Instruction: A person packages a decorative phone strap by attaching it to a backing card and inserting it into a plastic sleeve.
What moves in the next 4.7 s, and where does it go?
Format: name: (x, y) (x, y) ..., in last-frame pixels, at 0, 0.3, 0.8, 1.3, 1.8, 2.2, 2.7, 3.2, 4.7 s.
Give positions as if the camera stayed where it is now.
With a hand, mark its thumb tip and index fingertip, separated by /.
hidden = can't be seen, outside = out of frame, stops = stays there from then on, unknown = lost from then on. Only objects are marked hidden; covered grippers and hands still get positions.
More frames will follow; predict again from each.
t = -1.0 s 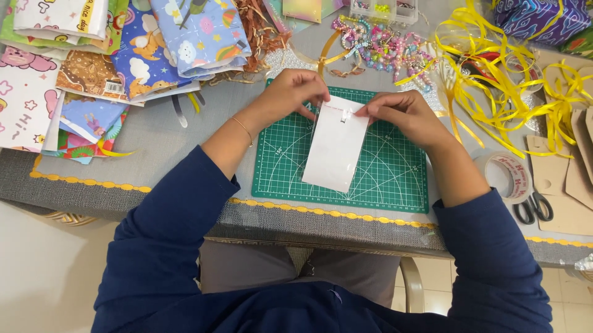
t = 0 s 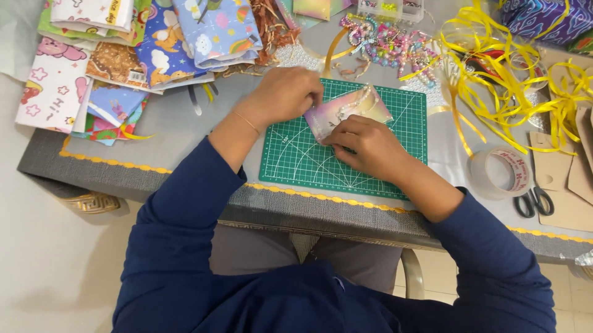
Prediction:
pastel backing card with phone strap in clear sleeve: (348, 113) (353, 118) (358, 122) (340, 126) (338, 128) (341, 129) (334, 126) (343, 127) (342, 98)
left hand: (309, 99)/(313, 108) (350, 130)/(360, 101) (347, 144)/(374, 107) (356, 157)/(358, 103) (335, 153)/(337, 110) (323, 108)/(328, 74) (327, 97)/(320, 56) (357, 149)/(344, 95) (343, 135)/(360, 102)
right hand: (335, 141)/(329, 144) (320, 150)/(309, 150) (321, 157)/(323, 153) (338, 126)/(335, 94) (347, 135)/(342, 108) (350, 142)/(345, 130) (332, 128)/(342, 92) (333, 129)/(349, 91) (558, 115)/(584, 103)

